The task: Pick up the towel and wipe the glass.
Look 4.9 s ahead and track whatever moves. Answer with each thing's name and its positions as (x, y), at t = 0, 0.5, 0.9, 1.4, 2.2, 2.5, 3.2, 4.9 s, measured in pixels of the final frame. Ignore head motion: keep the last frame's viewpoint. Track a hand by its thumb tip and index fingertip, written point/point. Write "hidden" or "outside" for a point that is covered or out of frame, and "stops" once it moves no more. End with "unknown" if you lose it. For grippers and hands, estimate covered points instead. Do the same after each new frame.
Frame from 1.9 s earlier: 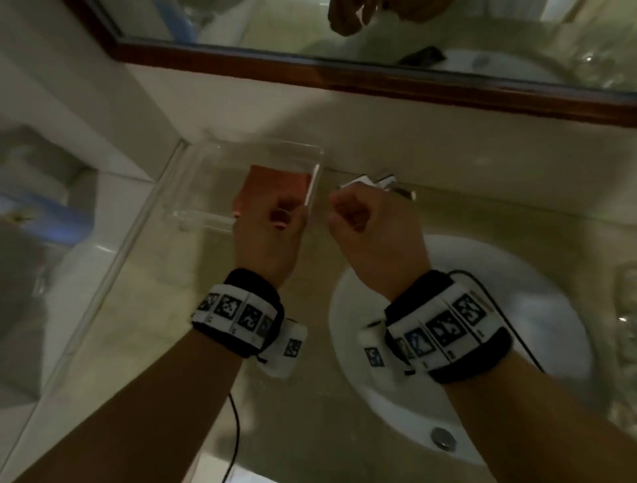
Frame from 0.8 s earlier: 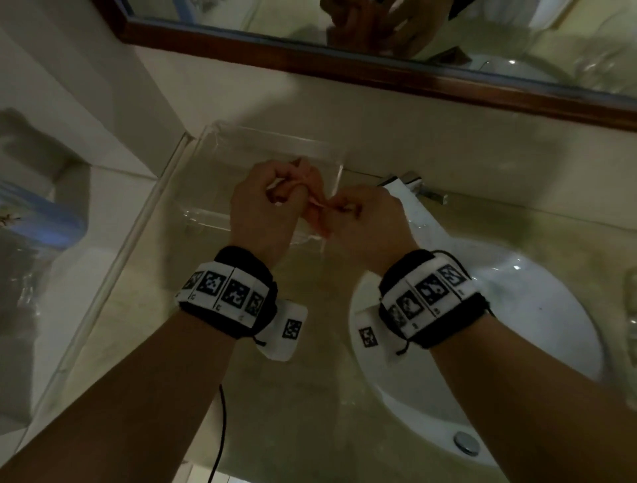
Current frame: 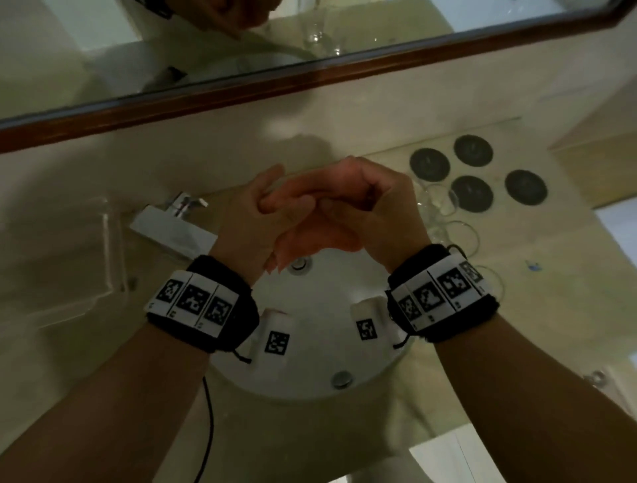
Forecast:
orange towel: (318, 214) (351, 225) (357, 221) (348, 221) (304, 230) (273, 204) outside outside
clear drinking glass: (435, 204) (422, 200) (412, 196) (398, 191) (297, 176) (275, 129) outside outside
left hand: (314, 197)/(288, 171) (357, 197)/(351, 198) (357, 205)/(355, 205) (344, 200)/(341, 202) (284, 155)/(314, 159) (238, 105)/(275, 103) unknown
right hand: (327, 203)/(321, 185) (397, 179)/(405, 162) (418, 206)/(423, 184) (388, 191)/(411, 154) (274, 193)/(290, 108) (226, 148)/(253, 9) unknown

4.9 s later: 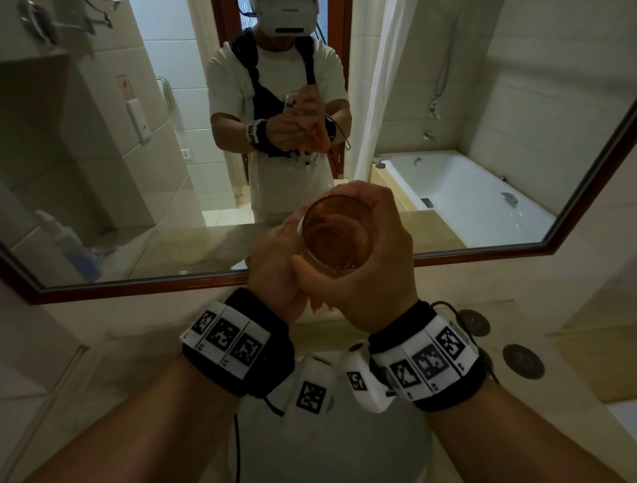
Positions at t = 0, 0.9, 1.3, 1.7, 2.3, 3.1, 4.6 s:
orange towel: (320, 274) (321, 236) (314, 242) (314, 249) (307, 262) (294, 258) (309, 268)
clear drinking glass: (336, 235) (355, 231) (340, 240) (341, 242) (333, 254) (322, 249) (345, 271)
left hand: (309, 228)/(324, 225) (295, 219)/(336, 224) (305, 214)/(335, 216) (309, 224)/(320, 209) (298, 233)/(319, 224) (300, 227)/(312, 221) (337, 287)/(321, 237)
right hand: (298, 253)/(339, 194) (329, 237)/(362, 188) (329, 232)/(350, 197) (315, 255)/(346, 206) (317, 271)/(339, 218) (319, 263)/(335, 219) (342, 281)/(357, 241)

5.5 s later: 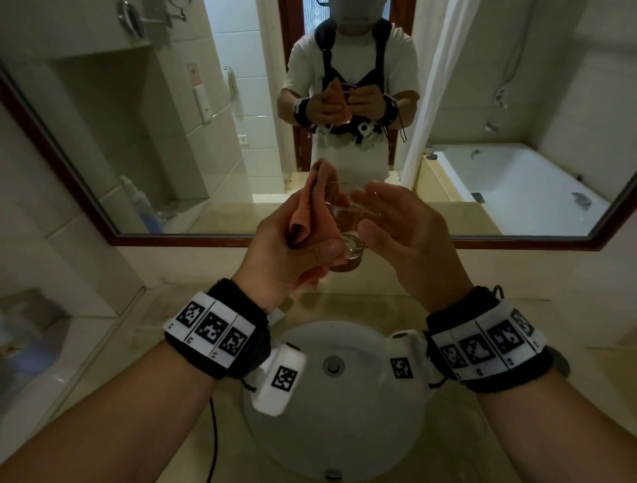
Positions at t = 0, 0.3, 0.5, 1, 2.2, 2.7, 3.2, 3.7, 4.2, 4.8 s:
orange towel: (315, 219) (319, 223) (314, 226) (304, 225) (282, 291) (281, 293) (282, 291) (290, 289) (287, 289) (293, 288)
clear drinking glass: (349, 227) (356, 232) (351, 234) (340, 235) (320, 258) (316, 264) (316, 267) (323, 267) stops
left hand: (343, 243)/(328, 185) (346, 247)/(329, 191) (343, 247)/(327, 189) (330, 243)/(318, 190) (294, 251)/(309, 257) (294, 258)/(299, 261) (298, 254)/(304, 264) (303, 246)/(310, 259) (303, 247)/(305, 261) (308, 249)/(316, 258)
right hand: (359, 225)/(368, 188) (351, 232)/(367, 188) (357, 228)/(369, 187) (330, 233)/(348, 182) (305, 278)/(314, 219) (308, 290)/(309, 245) (307, 291)/(313, 248) (318, 293)/(320, 250) (315, 290)/(315, 250) (313, 289)/(321, 244)

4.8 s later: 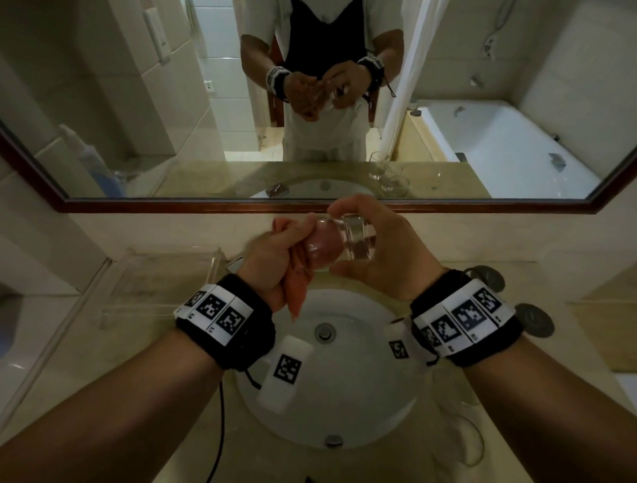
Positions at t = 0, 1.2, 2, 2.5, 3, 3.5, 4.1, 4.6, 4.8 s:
orange towel: (299, 265) (333, 261) (431, 266) (427, 272) (421, 273) (400, 294) (377, 291) (329, 272) (327, 283)
clear drinking glass: (338, 241) (404, 241) (470, 265) (449, 272) stops
clear drinking glass: hidden (450, 345) (450, 345) (450, 345) (450, 345) (441, 342) (398, 267) (355, 264) (349, 250)
left hand: (315, 218)/(325, 230) (340, 227)/(342, 249) (422, 248)/(431, 260) (422, 265)/(431, 257) (421, 264)/(422, 258) (399, 287)/(400, 279) (366, 272)/(387, 257) (309, 234)/(349, 244) (307, 240)/(346, 248)
right hand: (325, 267)/(332, 212) (388, 248)/(417, 225) (467, 266)/(481, 250) (450, 272)/(455, 260) (440, 283)/(458, 271) (430, 351)/(443, 334) (387, 277)/(399, 249) (334, 287)/(349, 242) (327, 273)/(346, 229)

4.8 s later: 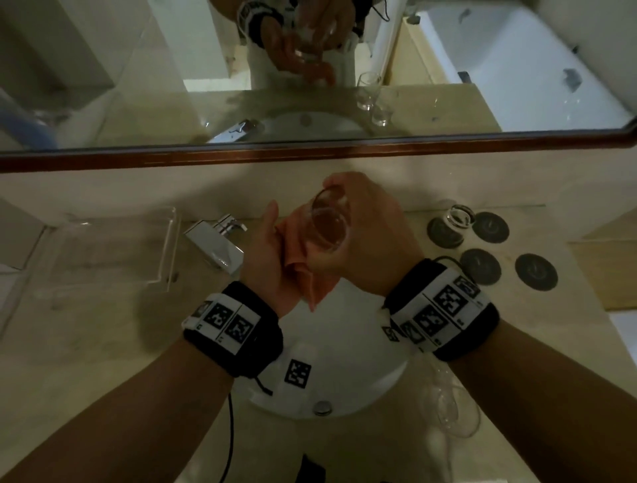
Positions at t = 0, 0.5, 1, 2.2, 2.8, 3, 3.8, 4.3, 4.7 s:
orange towel: (304, 259) (313, 274) (307, 227) (312, 208) (317, 200) (313, 198) (327, 195) (321, 199) (315, 200)
clear drinking glass: (329, 219) (321, 209) (332, 182) (328, 178) (334, 167) (330, 171) (344, 160) (336, 159) (328, 171)
left hand: (275, 204)/(327, 212) (270, 194)/(334, 204) (259, 167)/(332, 172) (261, 135)/(347, 148) (269, 123)/(366, 154) (263, 115)/(358, 141) (273, 109)/(369, 132) (267, 101)/(365, 127) (259, 97)/(364, 136)
right hand: (300, 252)/(325, 188) (289, 239)/(332, 180) (313, 206)/(360, 157) (309, 193)/(355, 147) (310, 187)/(361, 134) (323, 186)/(356, 134) (316, 188)/(361, 121) (317, 193)/(355, 120) (322, 202)/(358, 138)

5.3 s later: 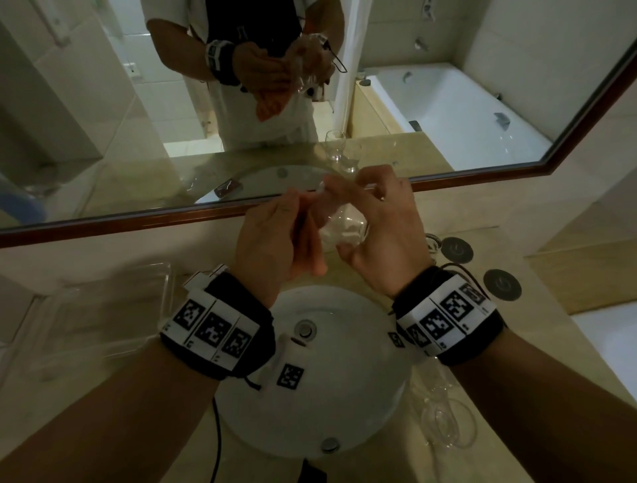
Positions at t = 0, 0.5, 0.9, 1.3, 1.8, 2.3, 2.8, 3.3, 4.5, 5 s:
orange towel: (308, 237) (303, 259) (307, 267) (313, 270) (312, 271) (310, 268) (308, 261) (310, 261) (334, 258) (385, 250)
clear drinking glass: (340, 219) (325, 231) (324, 226) (330, 233) (331, 226) (329, 228) (339, 232) (341, 227) (361, 230) (413, 225)
left hand: (291, 189)/(326, 206) (323, 218)/(334, 220) (322, 241)/(331, 226) (334, 241)/(340, 226) (333, 253)/(336, 226) (331, 234)/(335, 226) (342, 234)/(339, 226) (345, 246)/(346, 225) (352, 221)/(357, 223) (400, 223)/(398, 215)
right hand: (339, 241)/(332, 181) (329, 202)/(337, 194) (325, 253)/(330, 202) (332, 221)/(334, 216) (335, 249)/(340, 198) (328, 219)/(336, 209) (349, 202)/(343, 244) (346, 212)/(348, 220) (363, 257)/(369, 209) (418, 235)/(426, 209)

